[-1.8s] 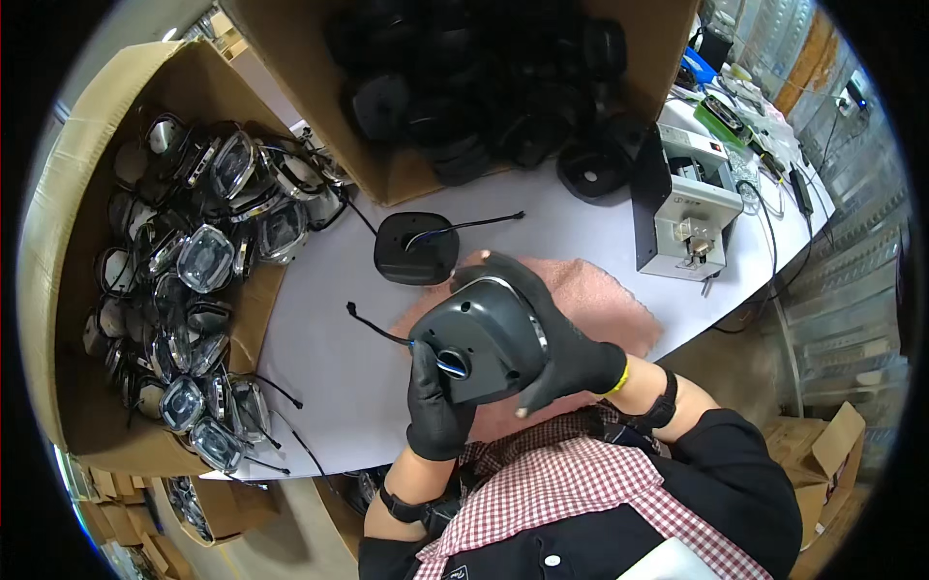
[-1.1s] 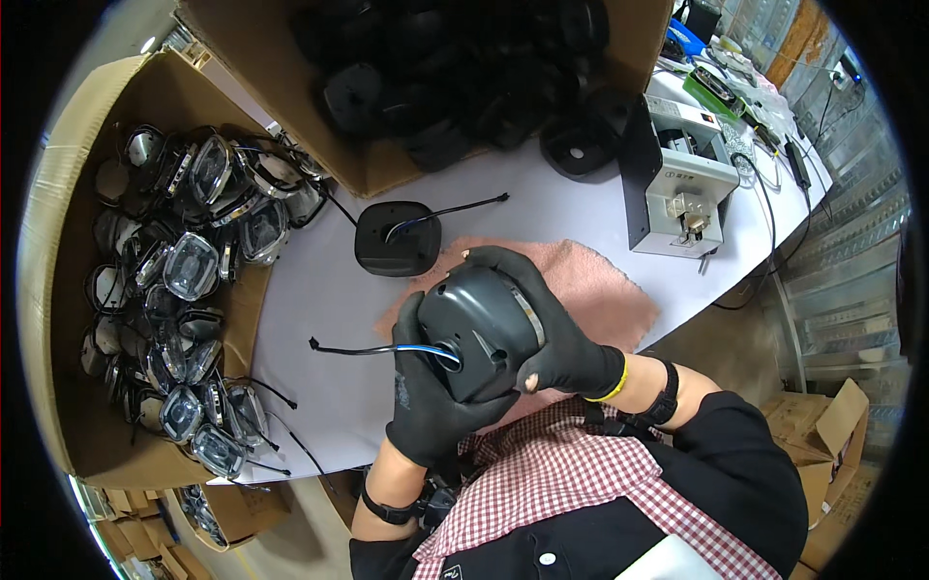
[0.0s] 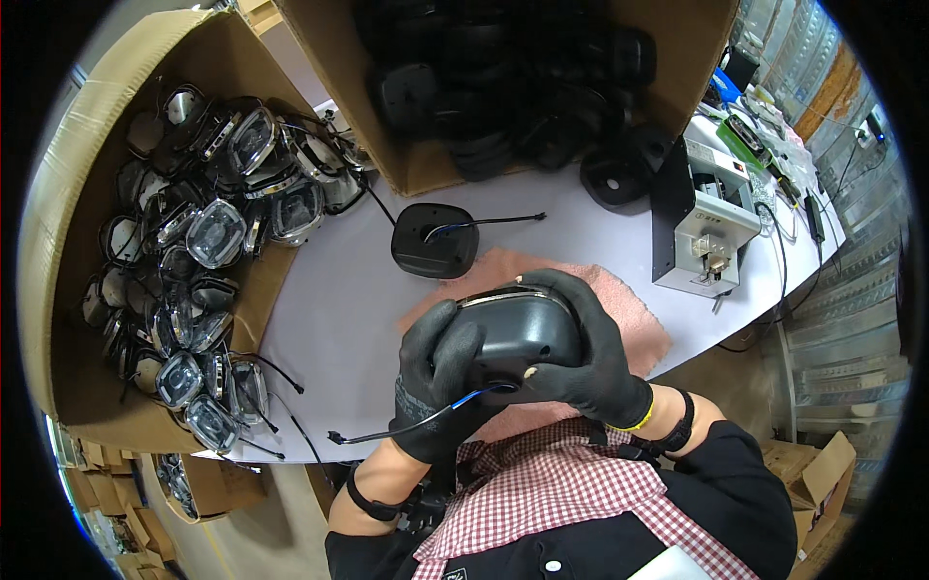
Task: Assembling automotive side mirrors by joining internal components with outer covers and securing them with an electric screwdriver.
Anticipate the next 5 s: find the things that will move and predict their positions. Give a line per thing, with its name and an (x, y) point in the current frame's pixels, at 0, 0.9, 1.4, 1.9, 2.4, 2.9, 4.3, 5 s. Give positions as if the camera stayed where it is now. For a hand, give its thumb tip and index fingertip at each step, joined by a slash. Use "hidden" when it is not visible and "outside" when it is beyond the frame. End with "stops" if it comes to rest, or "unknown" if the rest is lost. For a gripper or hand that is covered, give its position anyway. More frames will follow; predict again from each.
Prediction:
black lamp unit with chrome rim and cable: (514, 339) (507, 344) (518, 340) (514, 360) (530, 347) (388, 305) (354, 266) (354, 266)
black plastic housing cover: (615, 175) (615, 175) (615, 175) (615, 175) (615, 175) (615, 175) (617, 199) (561, 282)
chrome-rimmed lens module with cable: (316, 155) (316, 155) (316, 155) (316, 155) (316, 155) (316, 155) (338, 231) (507, 365)
left hand: (515, 393)/(471, 325) (521, 415)/(472, 296) (531, 382)/(470, 320) (503, 413)/(472, 312) (539, 397)/(479, 317) (357, 308)/(369, 296) (320, 283)/(297, 255) (439, 300)/(456, 289)
right hand: (520, 387)/(532, 276) (524, 416)/(531, 267) (521, 395)/(522, 279) (534, 405)/(543, 293) (551, 386)/(554, 286) (582, 236)/(589, 215) (623, 242)/(644, 213) (611, 267)/(593, 260)

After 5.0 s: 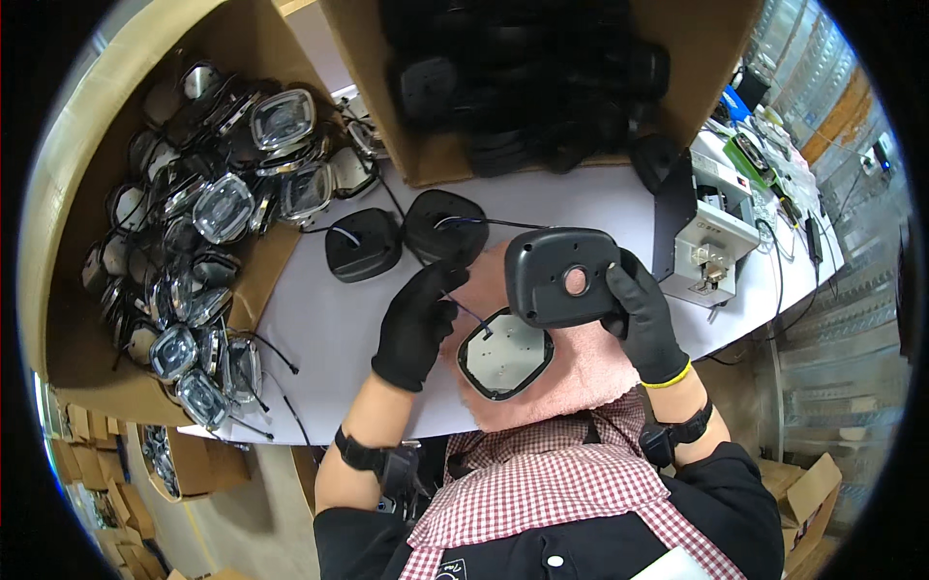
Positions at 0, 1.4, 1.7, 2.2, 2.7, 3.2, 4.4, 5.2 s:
black plastic housing cover: (563, 277) (524, 318) (540, 314) (527, 320) (529, 304) (518, 280) (504, 303) (531, 324)
chrome-rimmed lens module with cable: (505, 355) (495, 366) (501, 367) (514, 370) (523, 383) (488, 348) (554, 293) (569, 320)
left hand: (443, 287)/(459, 277) (458, 335)/(439, 290) (542, 358)/(548, 313) (459, 323)/(474, 316) (497, 354)/(518, 330) (450, 317)/(492, 288) (460, 316)/(462, 270) (540, 392)/(475, 285)
right hand: (613, 266)/(596, 259) (569, 309)/(554, 303) (551, 322)/(543, 307) (568, 319)/(561, 312) (589, 299)/(567, 271) (585, 275)/(565, 252) (520, 383)/(544, 254) (549, 394)/(549, 255)

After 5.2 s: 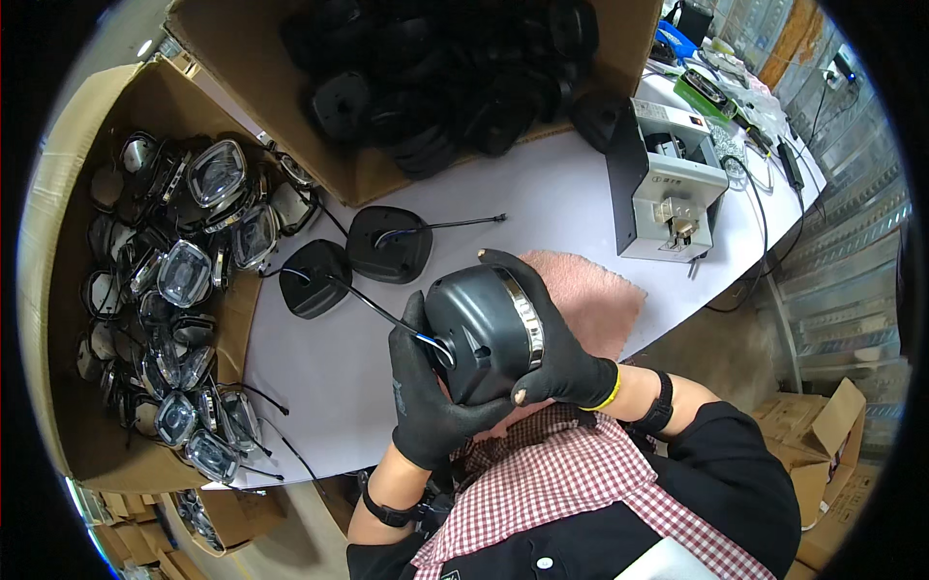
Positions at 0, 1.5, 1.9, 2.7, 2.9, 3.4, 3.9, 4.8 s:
black plastic housing cover: (478, 333) (487, 326) (475, 346) (521, 184) (501, 187) (304, 363) (269, 321) (266, 328)
chrome-rimmed lens module with cable: (523, 319) (491, 278) (474, 297) (526, 218) (508, 220) (386, 284) (289, 341) (285, 350)
black plastic housing cover: hidden hidden hidden hidden hidden hidden (445, 125) (459, 181)
pink cloth: (569, 316) (569, 316) (569, 316) (528, 333) (518, 338) (527, 336) stops
left hand: (512, 396)/(421, 300) (496, 380)/(426, 303) (484, 404)/(421, 319) (495, 383)/(495, 348) (435, 380)/(443, 353) (308, 365)/(292, 334) (259, 316)/(247, 316) (156, 308)/(154, 303)
right hand: (507, 406)/(491, 252) (494, 376)/(496, 272) (504, 390)/(496, 288) (540, 168)/(542, 160) (535, 169)/(523, 159) (380, 331)/(369, 271) (421, 153)/(413, 125) (499, 227)/(490, 198)

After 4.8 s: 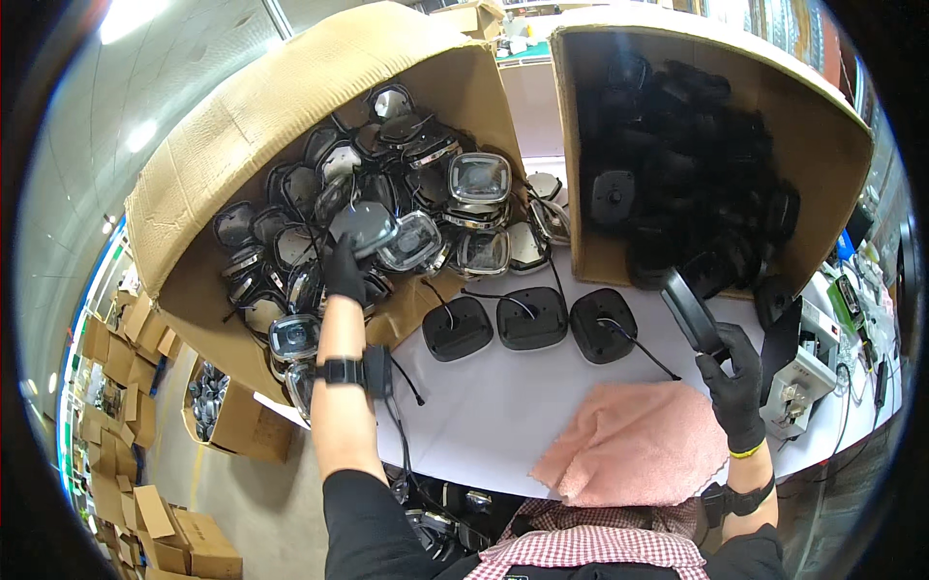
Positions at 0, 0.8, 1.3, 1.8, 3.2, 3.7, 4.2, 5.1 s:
black plastic housing cover: (692, 313) (695, 369) (725, 370) (678, 393) (631, 440) (620, 410) (621, 409) (634, 418)
chrome-rimmed lens module with cable: (363, 228) (620, 450) (629, 449) (627, 448) (620, 470) (627, 449) (663, 421) (684, 419)
left hand: (345, 238)/(341, 232) (620, 460)/(627, 404) (637, 375)/(644, 363) (639, 393)/(644, 387) (613, 476)/(643, 395) (615, 451)/(625, 395) (630, 432)/(625, 382) (638, 470)/(614, 374)
right hand: (700, 359)/(707, 336) (732, 372)/(726, 359) (760, 374)/(754, 356) (703, 394)/(694, 368) (665, 427)/(651, 414) (638, 476)/(661, 414) (634, 456)/(659, 375) (695, 437)/(684, 375)

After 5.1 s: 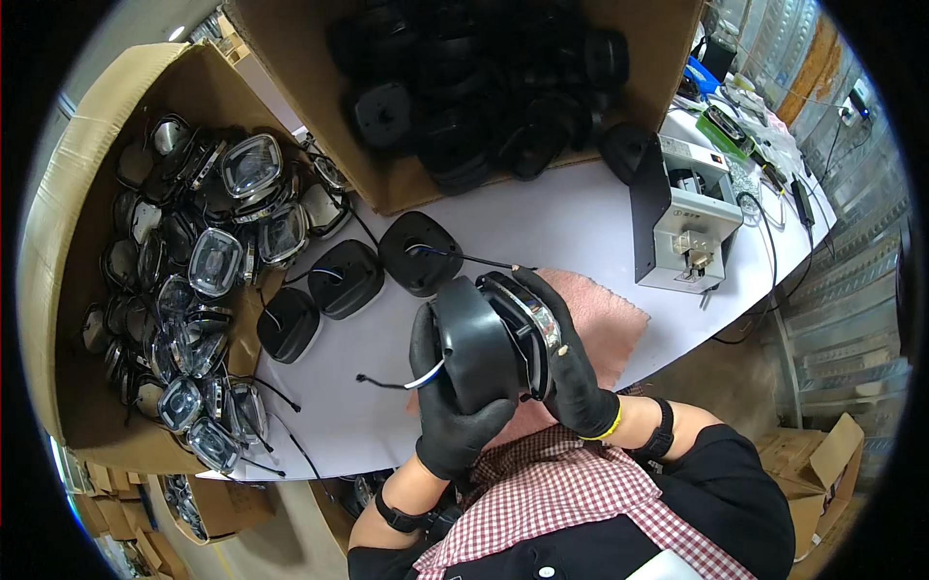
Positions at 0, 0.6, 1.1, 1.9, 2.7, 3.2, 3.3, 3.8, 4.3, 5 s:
black plastic housing cover: (476, 345) (500, 351) (497, 354) (483, 351) (515, 318) (518, 350) (513, 351) (503, 326) (513, 338) (509, 344)
chrome-rimmed lens module with cable: (525, 331) (539, 332) (540, 343) (525, 366) (466, 344) (471, 358) (468, 357) (450, 321) (466, 341) (465, 347)
left hand: (508, 401)/(434, 305) (525, 415)/(454, 312) (522, 428)/(470, 336) (502, 400)/(520, 344) (400, 335)/(460, 316) (436, 348)/(499, 339) (445, 350)/(506, 350) (470, 359)/(460, 302) (491, 390)/(454, 299) (483, 384)/(448, 301)
right hand: (551, 348)/(521, 273) (543, 380)/(525, 277) (542, 391)/(526, 286) (530, 377)/(506, 293) (528, 305)/(496, 287) (491, 376)/(462, 301) (497, 379)/(470, 304) (504, 344)/(525, 256) (501, 383)/(508, 264) (504, 385)/(509, 268)

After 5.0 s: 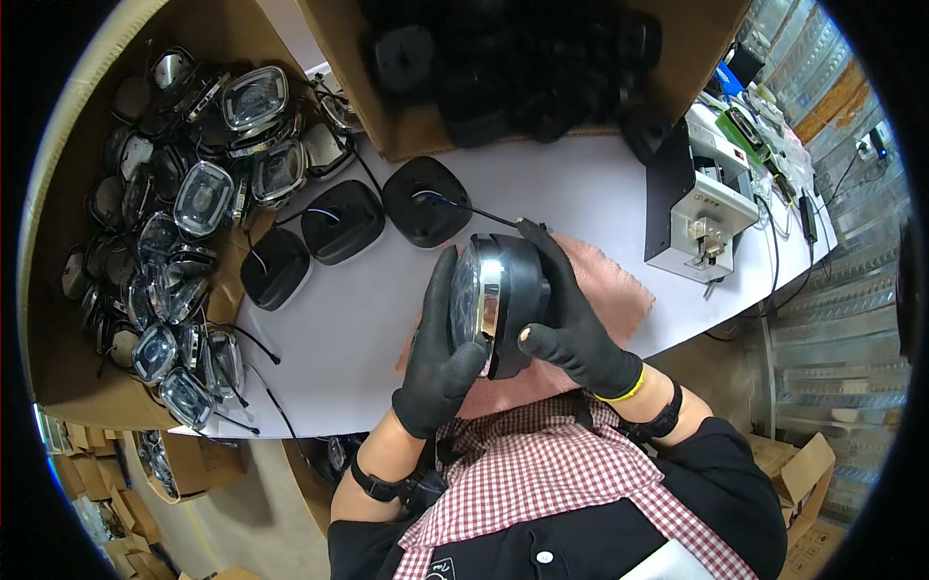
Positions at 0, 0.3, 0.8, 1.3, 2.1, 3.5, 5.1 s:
black plastic housing cover: (520, 304) (522, 304) (524, 300) (512, 292) (496, 250) (516, 303) (513, 296)
chrome-rimmed lens module with cable: (475, 302) (478, 302) (481, 301) (472, 296) (465, 284) (475, 317) (496, 345)
left hand: (490, 345)/(455, 254) (482, 348)/(455, 251) (512, 363)/(455, 256) (517, 356)/(451, 251) (500, 315)/(435, 248) (513, 373)/(447, 263) (468, 304)/(469, 261)
right hand: (515, 347)/(524, 225) (512, 340)/(526, 224) (520, 343)/(528, 221) (522, 340)/(519, 221) (478, 341)/(491, 264) (508, 351)/(504, 253) (495, 403)/(490, 295)

